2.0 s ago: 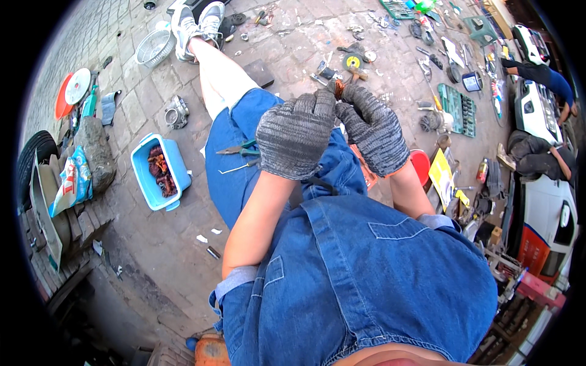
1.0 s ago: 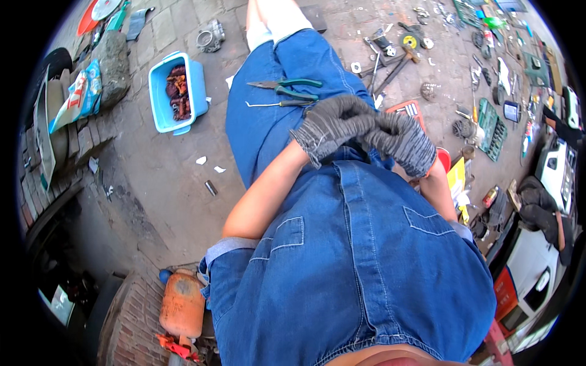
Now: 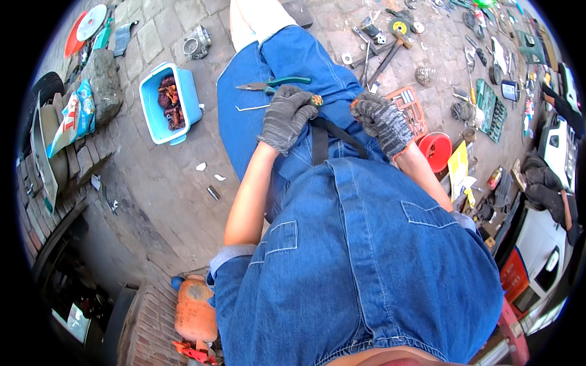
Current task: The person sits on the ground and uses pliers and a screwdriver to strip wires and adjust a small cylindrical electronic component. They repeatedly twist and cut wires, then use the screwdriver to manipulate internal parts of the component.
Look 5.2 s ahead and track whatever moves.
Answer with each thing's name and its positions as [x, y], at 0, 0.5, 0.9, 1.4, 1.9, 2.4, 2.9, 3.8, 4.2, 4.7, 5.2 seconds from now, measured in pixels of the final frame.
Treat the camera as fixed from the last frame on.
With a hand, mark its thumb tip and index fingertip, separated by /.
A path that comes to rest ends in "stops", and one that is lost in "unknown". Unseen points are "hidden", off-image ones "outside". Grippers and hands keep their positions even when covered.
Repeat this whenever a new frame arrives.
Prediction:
small cylindrical motor armature: [315, 101] [327, 83] [326, 78] [330, 73] [330, 74] [321, 76] [327, 82] [330, 99] [362, 84] [395, 88] [395, 82]
bundle of copper wire: [354, 105] [373, 75] [375, 75] [357, 71] [353, 67] [397, 57] [400, 66] [362, 83] [396, 68] [439, 79] [430, 81]
left hand: [314, 108]/[311, 95] [313, 79]/[342, 70] [311, 76]/[341, 68] [322, 82]/[327, 67] [333, 88]/[329, 69] [301, 76]/[334, 64] [292, 80]/[336, 75] [318, 97]/[329, 88] [346, 60]/[368, 81] [389, 91]/[398, 85] [385, 76]/[400, 78]
right hand: [358, 102]/[353, 104] [385, 81]/[368, 80] [384, 81]/[370, 77] [345, 91]/[357, 71] [348, 85]/[351, 68] [371, 80]/[383, 60] [377, 92]/[387, 70] [367, 109]/[359, 91] [398, 89]/[404, 71] [415, 92]/[428, 78] [410, 98]/[422, 78]

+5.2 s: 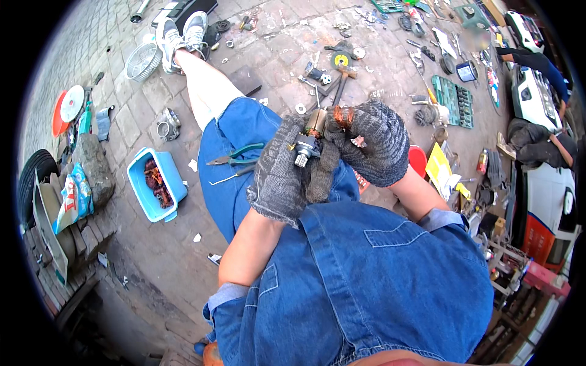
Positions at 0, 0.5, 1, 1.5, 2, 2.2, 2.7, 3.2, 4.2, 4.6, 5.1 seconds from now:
small cylindrical motor armature: [312, 131] [309, 132] [305, 133] [303, 139] [313, 131] [313, 120] [301, 126] [292, 125] [291, 125] [264, 129] [266, 172]
bundle of copper wire: [342, 116] [360, 110] [326, 126] [314, 115] [328, 101] [330, 99] [343, 104] [330, 106] [340, 91] [321, 105] [303, 129]
left hand: [301, 130]/[317, 124] [290, 130]/[314, 125] [307, 129]/[318, 133] [286, 120]/[311, 127] [292, 126]/[310, 113] [307, 128]/[310, 114] [287, 119]/[314, 117] [277, 123]/[301, 110] [292, 135]/[286, 115] [281, 136]/[274, 113] [276, 180]/[266, 161]
right hand: [330, 139]/[332, 118] [338, 132]/[341, 114] [339, 147]/[319, 133] [325, 140]/[308, 116] [329, 125]/[325, 101] [327, 118]/[329, 96] [340, 114]/[334, 108] [311, 142]/[320, 115] [324, 115]/[328, 98] [336, 123]/[318, 101] [299, 143]/[296, 135]

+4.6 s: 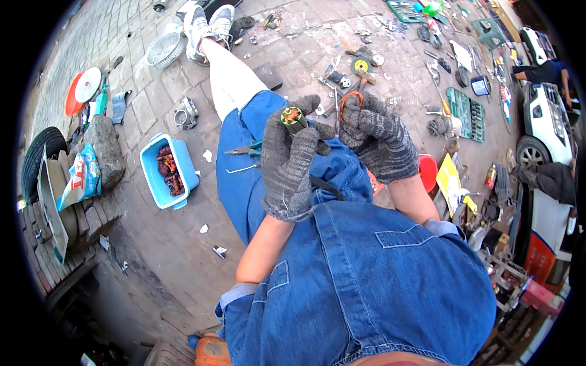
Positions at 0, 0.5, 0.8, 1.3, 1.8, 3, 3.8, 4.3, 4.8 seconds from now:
small cylindrical motor armature: [294, 120] [287, 165] [232, 187] [232, 179] [250, 176] [252, 175] [264, 175] [260, 173] [259, 172]
bundle of copper wire: [349, 102] [325, 127] [263, 152] [259, 143] [305, 156] [311, 172] [314, 182] stops
bent-tip screwdriver with black and yellow handle: [249, 167] [249, 167] [249, 167] [261, 163] [282, 154] [292, 167] [298, 179] [295, 177] [295, 173]
left hand: [311, 127]/[304, 106] [296, 174]/[287, 154] [241, 190]/[236, 177] [222, 200]/[234, 164] [227, 201]/[255, 158] [272, 197]/[241, 157] [290, 194]/[250, 162] [282, 188]/[246, 163] [283, 187]/[245, 164]
right hand: [362, 120]/[345, 99] [321, 139]/[317, 133] [275, 157]/[267, 148] [269, 155]/[259, 143] [311, 170]/[305, 152] [319, 177]/[313, 177] [321, 186]/[316, 185] [319, 181]/[316, 181] [317, 181]/[316, 175]

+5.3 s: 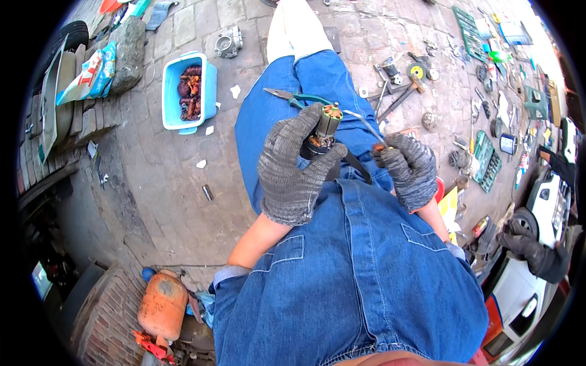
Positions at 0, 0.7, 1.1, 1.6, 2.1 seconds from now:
small cylindrical motor armature: [327, 125] [330, 126] [322, 137] [322, 128] [332, 118]
bundle of copper wire: [378, 148] [373, 156] [378, 153] [366, 161] [369, 157]
bent-tip screwdriver with black and yellow handle: [378, 137] [376, 146] [380, 141] [362, 155] [369, 151]
right hand: [382, 155]/[378, 148] [379, 160]/[376, 152] [383, 158]/[378, 153] [371, 167]/[370, 157] [375, 162]/[374, 153]

